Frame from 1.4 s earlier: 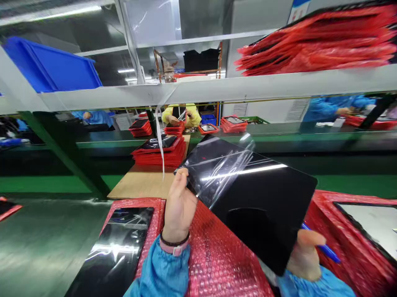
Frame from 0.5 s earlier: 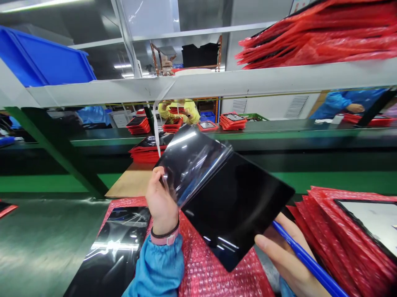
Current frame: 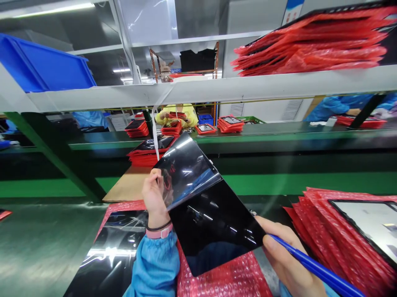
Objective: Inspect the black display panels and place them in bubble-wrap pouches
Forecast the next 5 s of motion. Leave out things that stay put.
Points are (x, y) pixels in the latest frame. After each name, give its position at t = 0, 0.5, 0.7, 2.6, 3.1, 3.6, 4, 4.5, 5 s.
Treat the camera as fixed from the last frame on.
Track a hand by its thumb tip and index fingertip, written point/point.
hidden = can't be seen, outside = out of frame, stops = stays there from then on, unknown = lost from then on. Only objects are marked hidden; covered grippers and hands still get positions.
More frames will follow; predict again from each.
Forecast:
blue pen: (297, 258) (293, 258) (285, 262) hidden (301, 201) (301, 207) (278, 208) (232, 217) (258, 215)
black display panel: (205, 206) (215, 229) (218, 232) (243, 236) (248, 228) (247, 237) (234, 245) (208, 266) (208, 269)
red bubble-wrap pouch: (223, 276) (223, 276) (223, 276) (223, 276) (223, 276) (223, 276) (223, 276) (223, 276) (211, 272)
left hand: (156, 174)/(157, 177) (172, 184)/(178, 191) (175, 188)/(180, 195) (225, 253)/(216, 203) (194, 198)/(204, 175) (198, 185)/(204, 172) (196, 172)/(199, 170) (182, 230)/(176, 228) (189, 227)/(177, 229)

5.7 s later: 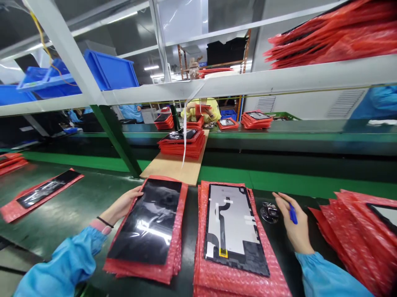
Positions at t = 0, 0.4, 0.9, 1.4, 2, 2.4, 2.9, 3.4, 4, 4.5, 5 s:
blue pen: (292, 213) (279, 244) (279, 244) (289, 239) (367, 241) (350, 232) (331, 223) (349, 234) (295, 214) (303, 217) (319, 231)
red bubble-wrap pouch: (151, 225) (150, 215) stops
black display panel: (233, 226) (233, 226) (233, 226) (236, 223) (247, 173) (271, 179) (270, 175) (282, 179) (234, 160) (235, 164) (225, 183)
left hand: (147, 195)/(150, 188) (153, 192)/(153, 185) (211, 216)/(210, 204) (229, 209)/(226, 200) (234, 169)/(234, 170) (249, 180)/(271, 180) (251, 188)/(264, 188) (217, 157)/(215, 160) (194, 157)/(196, 157) (190, 155)/(192, 156) unknown
right hand: (276, 199)/(277, 195) (254, 224)/(251, 232) (247, 231)/(262, 245) (263, 219)/(263, 233) (321, 196)/(303, 187) unknown

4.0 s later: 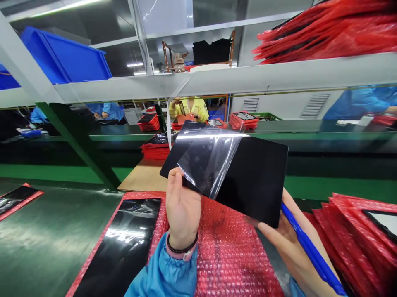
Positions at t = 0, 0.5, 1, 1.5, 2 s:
blue pen: (311, 247) (329, 261) (349, 279) (364, 281) (316, 268)
black display panel: (228, 172) (229, 177) (218, 199) (216, 205) (235, 225)
right hand: (260, 220)/(275, 179) (267, 229)/(261, 200) (285, 231)/(270, 219) (280, 227)/(270, 226) (251, 227)/(245, 200)

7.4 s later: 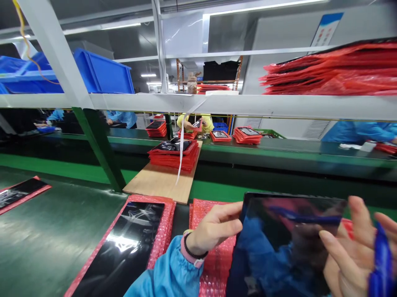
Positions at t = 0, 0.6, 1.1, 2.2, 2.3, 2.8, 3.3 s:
blue pen: (381, 264) (266, 229) (247, 238) (295, 251) (299, 267) (283, 293) (287, 289)
black display panel: (288, 249) (237, 272) (225, 275) (120, 251) (121, 252) (130, 240) (130, 240)
red bubble-wrap pouch: (217, 256) (217, 256) (217, 256) (120, 260) (121, 262) (133, 245) (133, 245)
left hand: (243, 225)/(259, 212) (199, 212)/(198, 203) (198, 239)/(193, 231) (118, 225)/(123, 215) (117, 221)/(120, 213) (198, 246)/(200, 229) (205, 233)/(201, 223)
right hand: (315, 230)/(363, 215) (248, 217)/(252, 217) (235, 226)/(238, 220) (278, 230)/(275, 223) (275, 236)/(269, 231) (242, 269)/(260, 290) (245, 265)/(263, 288)

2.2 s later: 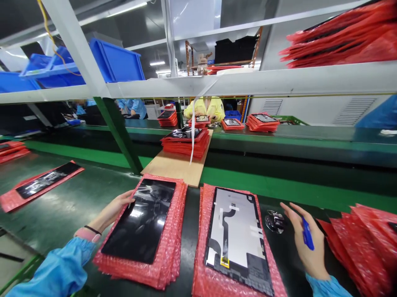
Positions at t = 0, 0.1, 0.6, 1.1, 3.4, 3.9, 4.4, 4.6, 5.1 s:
blue pen: (307, 233) (309, 247) (290, 265) (294, 262) (366, 264) (321, 241) (344, 256) (355, 265) (350, 271)
black display panel: (143, 219) (143, 220) (150, 210) stops
red bubble-wrap pouch: (144, 225) (144, 226) (152, 212) stops
black display panel: (237, 236) (237, 236) (237, 236) (237, 236) (263, 178) (248, 171) (246, 185) (238, 193) (234, 196)
left hand: (139, 199)/(143, 192) (139, 196)/(141, 190) (209, 220)/(210, 207) (215, 210)/(211, 202) (207, 163)/(206, 161) (194, 163)/(195, 161) (193, 161)/(195, 159) (194, 161)/(194, 162) (194, 160)/(194, 163)
right hand: (290, 213)/(288, 207) (286, 218)/(280, 214) (250, 243)/(267, 261) (253, 240)/(269, 260) (302, 206)/(293, 185) (276, 215)/(298, 181) (291, 218)/(286, 198) (294, 223)/(288, 228) (301, 233)/(288, 247)

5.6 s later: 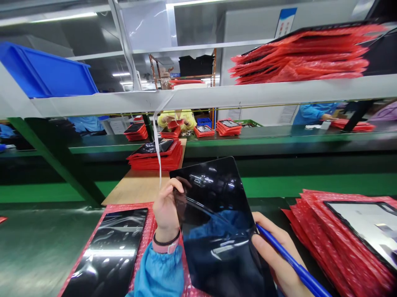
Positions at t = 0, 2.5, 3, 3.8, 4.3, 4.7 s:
blue pen: (292, 262) (315, 222) (298, 211) (308, 222) (269, 217) (241, 221)
black display panel: (218, 229) (257, 237) (242, 234) (245, 246) (233, 254) (215, 264)
left hand: (171, 187)/(179, 195) (233, 247)/(224, 207) (195, 193)/(204, 178) (203, 188)/(203, 188) (187, 204)/(187, 195) (179, 251)/(179, 240)
right hand: (251, 231)/(236, 221) (282, 213)/(305, 206) (275, 203)/(285, 197) (262, 200)/(267, 194) (240, 206)/(248, 196) (224, 215)/(226, 207)

